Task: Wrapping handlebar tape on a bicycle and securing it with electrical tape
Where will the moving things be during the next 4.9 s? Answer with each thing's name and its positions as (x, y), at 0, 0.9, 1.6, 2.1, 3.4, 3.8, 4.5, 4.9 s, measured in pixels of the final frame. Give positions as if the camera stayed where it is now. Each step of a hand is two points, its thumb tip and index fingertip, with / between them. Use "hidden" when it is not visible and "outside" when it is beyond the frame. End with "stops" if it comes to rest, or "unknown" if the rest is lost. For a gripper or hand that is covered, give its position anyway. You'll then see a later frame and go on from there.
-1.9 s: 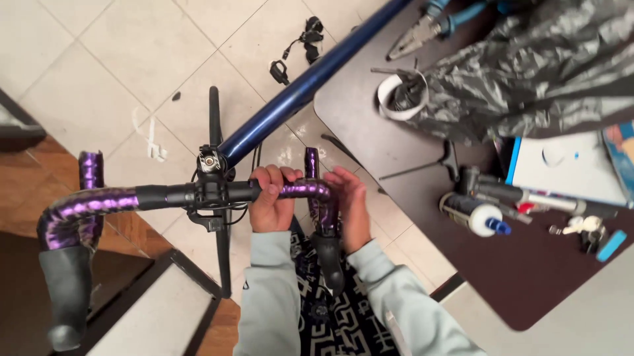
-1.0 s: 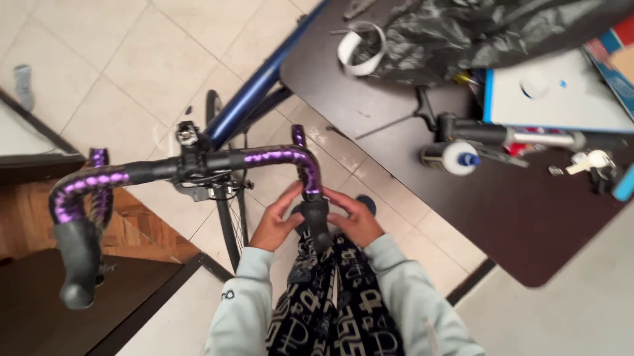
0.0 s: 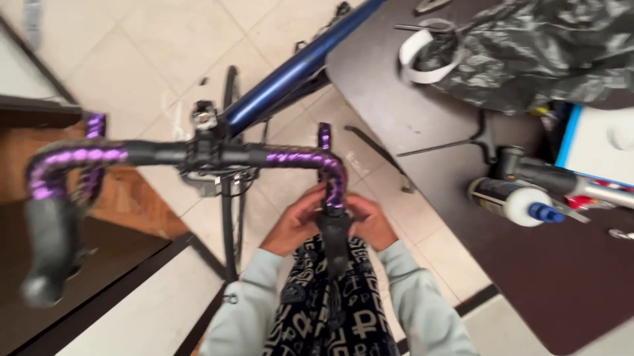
blue road bicycle with purple handlebar tape: (246, 111) (247, 113) (243, 116) (244, 115) (237, 101) (237, 98) (243, 101) (257, 100)
left hand: (324, 227)/(327, 189) (321, 210)/(334, 198) (320, 203)/(315, 205) (318, 206)/(318, 202) (317, 223)/(317, 223) (315, 224)/(317, 203) (321, 208)/(320, 204) (337, 202)/(335, 190)
right hand: (341, 233)/(338, 197) (360, 209)/(342, 207) (346, 204)/(345, 209) (343, 213)/(338, 208) (327, 233)/(332, 221) (328, 230)/(333, 221) (320, 226)/(328, 199) (354, 198)/(356, 193)

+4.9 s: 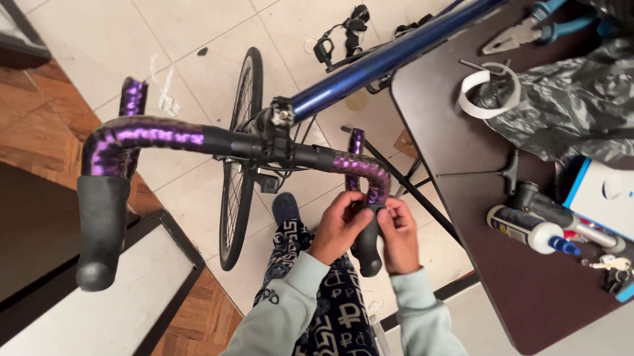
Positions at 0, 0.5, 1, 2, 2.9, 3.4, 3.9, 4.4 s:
blue road bicycle with purple handlebar tape: (312, 101) (341, 125) (339, 153) (348, 160) (367, 144) (367, 129) (377, 148) (390, 152)
left hand: (372, 210)/(366, 197) (353, 202)/(356, 189) (119, 212)/(43, 177) (141, 172)/(111, 172) (333, 157)/(352, 141) (296, 148)/(297, 122) (297, 165)/(311, 128) (333, 151)/(342, 142)
right hand: (381, 206)/(381, 201) (366, 205)/(361, 206) (358, 215)/(381, 193) (345, 196)/(352, 193) (370, 247)/(363, 233) (380, 249)/(369, 234) (371, 241)/(362, 229) (381, 189)/(353, 183)

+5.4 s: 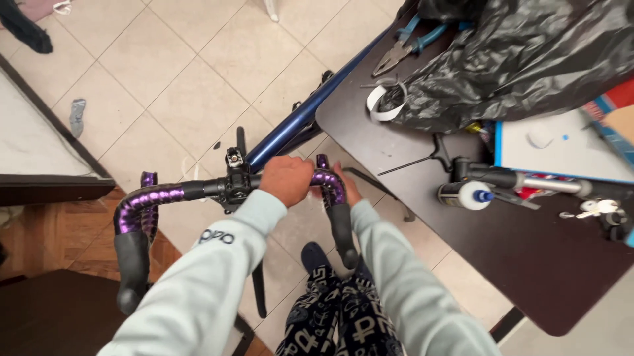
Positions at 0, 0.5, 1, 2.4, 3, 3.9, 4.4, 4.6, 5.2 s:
blue road bicycle with purple handlebar tape: (269, 146) (260, 144) (260, 144) (236, 112) (267, 79) (268, 36) (272, 42) (282, 29) (310, 36)
left hand: (307, 184)/(302, 175) (337, 212)/(346, 199) (128, 316)/(138, 308) (95, 186)/(119, 183) (117, 84)/(133, 93) outside outside outside outside
right hand: (327, 159)/(320, 169) (384, 230)/(376, 225) (376, 259)/(372, 272) (179, 172)/(198, 185) (167, 174)/(208, 189) (145, 120)/(156, 161) (125, 112)/(137, 156) (131, 110)/(136, 143) (166, 116)/(155, 139)

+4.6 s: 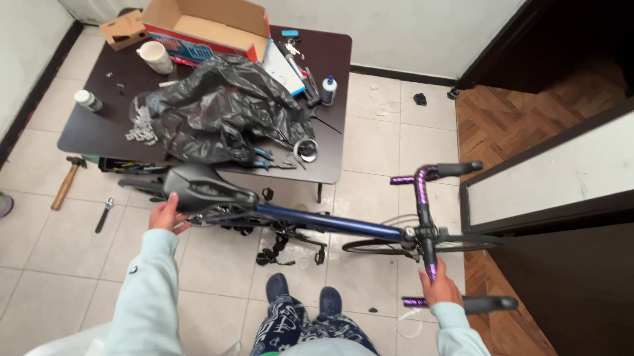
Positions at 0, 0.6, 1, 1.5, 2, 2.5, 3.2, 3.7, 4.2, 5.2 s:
blue road bicycle with purple handlebar tape: (312, 222) (296, 211) (304, 205) (294, 209) (291, 194) stops
black plastic bag: (228, 109) (228, 109) (228, 109) (228, 109) (228, 109) (228, 109) (225, 105) (219, 91) (206, 106) (214, 34)
left hand: (174, 193)/(172, 203) (187, 172)/(177, 180) (189, 204)/(190, 200) (171, 312)/(175, 310) outside/(125, 354) (92, 326)/(101, 322) (125, 213)/(134, 213) (134, 165)/(145, 168) (198, 128)/(208, 136) (138, 92)/(152, 92)
right hand: (422, 271)/(436, 259) (408, 251)/(424, 255) (414, 232)/(427, 231) (400, 223)/(419, 213) (211, 265)/(215, 248) (158, 232)/(162, 219) (222, 123)/(221, 130) (232, 94)/(232, 94) (146, 143)/(154, 151) (204, 27)/(231, 43)

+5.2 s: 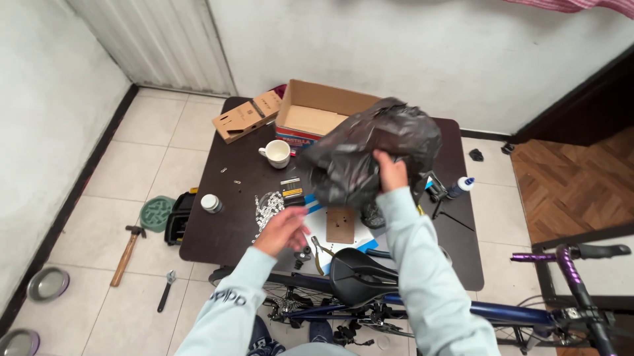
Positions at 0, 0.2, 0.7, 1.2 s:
black plastic bag: (374, 150) (374, 130) (359, 137) (359, 137)
left hand: (301, 217)/(306, 210) (264, 251)/(270, 247) (235, 284)/(243, 279) (229, 296)/(238, 292)
right hand: (366, 144)/(378, 151) (370, 122)/(380, 131) (360, 146)/(370, 144) (283, 221)/(283, 215)

